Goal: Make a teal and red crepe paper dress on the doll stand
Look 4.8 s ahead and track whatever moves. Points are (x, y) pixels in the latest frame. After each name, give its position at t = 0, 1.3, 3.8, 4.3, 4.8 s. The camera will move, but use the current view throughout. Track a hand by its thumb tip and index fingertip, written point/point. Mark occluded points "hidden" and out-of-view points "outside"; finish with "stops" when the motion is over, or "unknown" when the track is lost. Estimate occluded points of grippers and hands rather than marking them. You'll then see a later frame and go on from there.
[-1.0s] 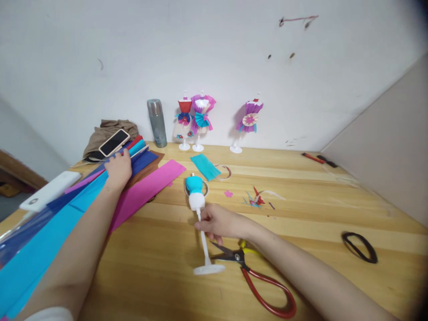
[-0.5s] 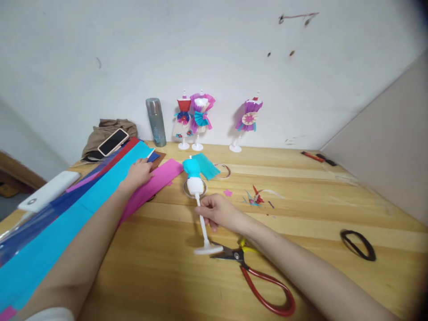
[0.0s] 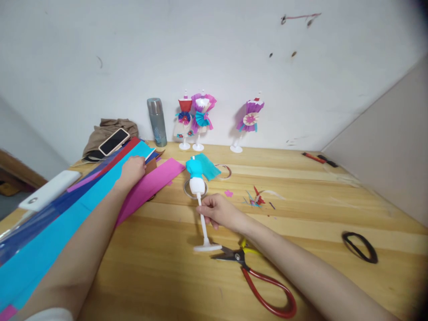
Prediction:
brown crepe paper sheet: (151, 164) (160, 162) (147, 171) (197, 184) (187, 194)
left hand: (144, 166)/(144, 167) (165, 182)/(158, 181) (163, 146)/(157, 152) (190, 172)/(180, 181) unknown
right hand: (196, 209)/(206, 218) (197, 210)/(206, 219) (196, 201)/(207, 210) (206, 185)/(210, 198) (208, 186)/(213, 190)

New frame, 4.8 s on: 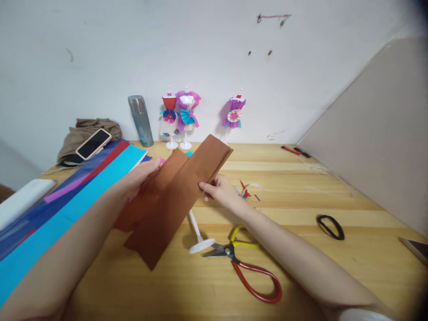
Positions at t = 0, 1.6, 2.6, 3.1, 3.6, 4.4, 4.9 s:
brown crepe paper sheet: (173, 196) (177, 219) (175, 221) (175, 207) (178, 201) (163, 209) (152, 220)
right hand: (197, 185)/(202, 189) (204, 188)/(206, 188) (201, 187)/(204, 189) (204, 179)/(207, 180) (193, 188)/(200, 193) (199, 178)/(203, 192) (199, 180)/(200, 182)

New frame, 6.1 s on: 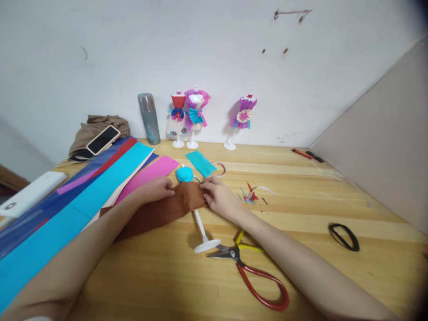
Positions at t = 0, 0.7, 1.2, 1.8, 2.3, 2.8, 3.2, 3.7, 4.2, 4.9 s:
brown crepe paper sheet: (160, 210) (161, 206) (89, 156) (82, 201) stops
pink crepe paper strip: (146, 177) (146, 177) (146, 177) (133, 198) (125, 186) (164, 218) (159, 215) (159, 215) (162, 218) (154, 222)
left hand: (174, 193)/(168, 195) (169, 190)/(162, 191) (84, 136)/(81, 139) (154, 184)/(146, 184) (143, 171)/(139, 173) (178, 207)/(169, 208) (172, 190)/(164, 193) (173, 194)/(166, 195) (176, 204)/(168, 201) unknown
right hand: (207, 194)/(198, 188) (206, 189)/(197, 182) (204, 191)/(195, 186) (203, 193)/(192, 189) (203, 189)/(195, 184) (206, 184)/(204, 178) (208, 186)/(203, 178) stops

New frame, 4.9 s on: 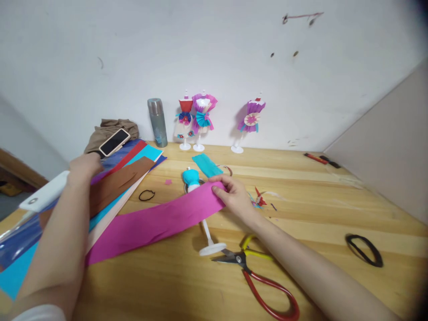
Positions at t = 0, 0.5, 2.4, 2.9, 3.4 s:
pink crepe paper strip: (160, 222) (159, 222) (107, 172) (150, 170) (180, 169)
purple crepe paper sheet: (99, 177) (94, 175) hidden hidden (214, 194)
right hand: (214, 188)/(208, 183) (214, 189)/(207, 184) (131, 104)/(120, 92) unknown

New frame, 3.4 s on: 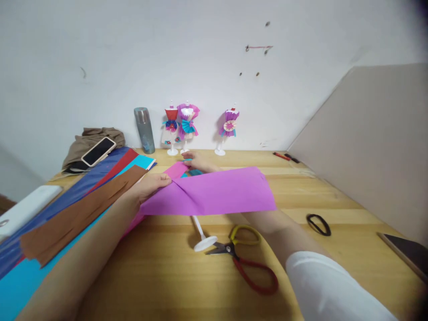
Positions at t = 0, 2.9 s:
pink crepe paper strip: (171, 174) (96, 208)
purple crepe paper sheet: (204, 193) (182, 225)
left hand: (178, 182)/(169, 187) (110, 202)/(115, 204)
right hand: (181, 161)/(180, 156) (182, 150)/(183, 144)

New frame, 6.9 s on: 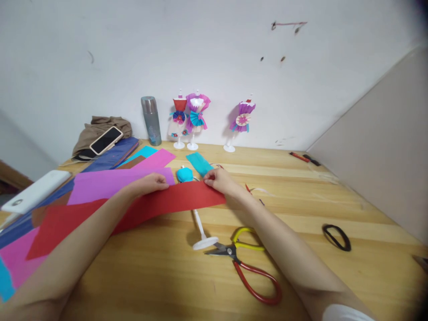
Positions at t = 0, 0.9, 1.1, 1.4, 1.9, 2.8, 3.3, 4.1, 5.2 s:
red crepe paper sheet: (140, 209) (138, 216) (139, 217) (138, 221) (139, 221) (139, 222) (138, 195) (134, 201) (128, 206)
left hand: (172, 188)/(160, 187) (169, 200)/(160, 198) (169, 202)/(163, 201) (167, 208)/(170, 203) (172, 199)/(168, 200) (175, 200)/(164, 204) (151, 173)/(150, 175) (145, 167)/(146, 171) (144, 171)/(142, 172)
right hand: (207, 181)/(204, 183) (210, 180)/(207, 184) (210, 183)/(208, 187) (208, 188)/(210, 191) (203, 182)/(205, 181) (212, 197)/(210, 196) (223, 194)/(213, 203) (217, 178)/(208, 179) (199, 187)/(197, 172)

